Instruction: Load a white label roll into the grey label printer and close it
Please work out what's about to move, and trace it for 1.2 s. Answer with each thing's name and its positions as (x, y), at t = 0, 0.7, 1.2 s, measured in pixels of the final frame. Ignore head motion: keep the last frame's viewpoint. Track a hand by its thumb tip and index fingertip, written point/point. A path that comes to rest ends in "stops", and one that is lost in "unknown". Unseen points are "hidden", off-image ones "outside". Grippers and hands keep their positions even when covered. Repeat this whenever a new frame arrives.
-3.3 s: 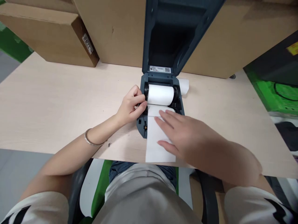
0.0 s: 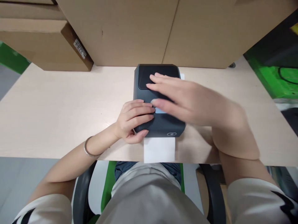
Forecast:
left hand: (148, 132)/(155, 119) (153, 136)/(168, 117) (143, 141)/(154, 126)
right hand: (152, 105)/(145, 88) (170, 139)/(164, 107) (169, 128)/(166, 101)

